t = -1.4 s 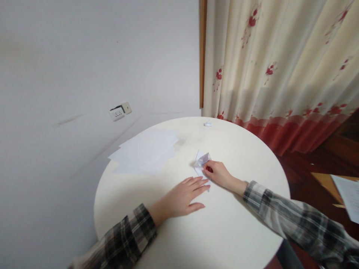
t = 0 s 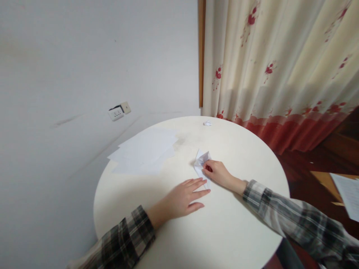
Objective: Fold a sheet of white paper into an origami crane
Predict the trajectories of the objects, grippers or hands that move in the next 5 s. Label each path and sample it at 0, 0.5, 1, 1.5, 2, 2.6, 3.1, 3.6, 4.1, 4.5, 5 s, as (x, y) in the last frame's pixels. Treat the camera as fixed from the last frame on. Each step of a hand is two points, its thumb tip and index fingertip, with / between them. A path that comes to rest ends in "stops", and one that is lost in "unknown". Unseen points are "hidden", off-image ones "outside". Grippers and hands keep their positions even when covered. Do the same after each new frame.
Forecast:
left hand: (204, 207)/(211, 193) (202, 200)/(202, 178) (202, 200)/(202, 177) (201, 200)/(203, 179) (201, 198)/(202, 178) (202, 199)/(202, 178) (200, 197)/(199, 173) (197, 193)/(198, 171) (197, 194)/(202, 177) (197, 193)/(201, 176) (198, 193)/(199, 174)

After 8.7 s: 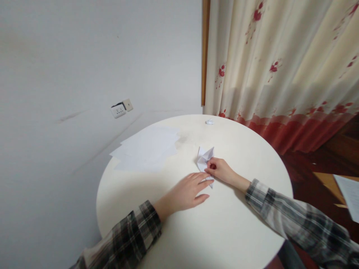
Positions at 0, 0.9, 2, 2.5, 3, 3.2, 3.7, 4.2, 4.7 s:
left hand: (209, 198)/(216, 183) (207, 197)/(213, 183) (206, 196)/(211, 183) (206, 197)/(211, 187) (206, 196)/(212, 190) stops

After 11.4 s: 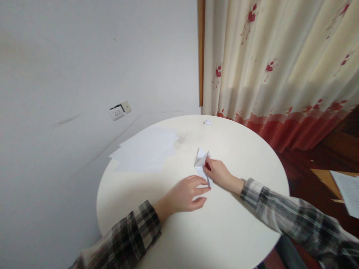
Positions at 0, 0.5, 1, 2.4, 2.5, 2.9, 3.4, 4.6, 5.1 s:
partly folded white paper crane: (203, 167) (203, 166) (204, 167) (206, 164) (206, 164) (206, 164) (206, 163) (205, 167) (198, 183)
left hand: (205, 200)/(212, 192) (207, 200)/(215, 194) (199, 166)/(198, 161) (205, 165)/(203, 164) (205, 165)/(201, 164) (206, 164)/(203, 162) (204, 165)/(199, 164) (206, 173)/(206, 166) (196, 193)/(201, 183)
right hand: (206, 166)/(205, 166) (206, 166)/(205, 166) (206, 166)/(206, 166) (204, 164)/(210, 165) (205, 164)/(210, 165) (207, 166)/(210, 166) (207, 165)/(208, 166) (210, 168)/(206, 168) (203, 184)/(200, 186)

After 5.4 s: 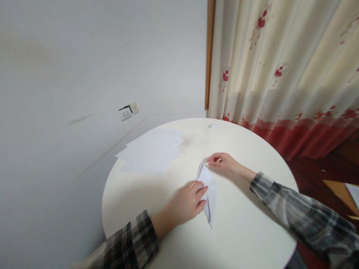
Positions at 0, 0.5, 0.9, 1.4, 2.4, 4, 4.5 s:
left hand: (205, 202)/(209, 190) (206, 206)/(212, 194) (208, 206)/(213, 195) (208, 205)/(216, 193) (206, 201)/(213, 189) (208, 200)/(214, 186) (206, 200)/(205, 177)
right hand: (209, 164)/(209, 163) (210, 177)/(204, 173) (209, 176)/(206, 174) (207, 173)/(206, 173) (206, 162)/(205, 162) (202, 165)/(206, 164) (202, 165)/(206, 163)

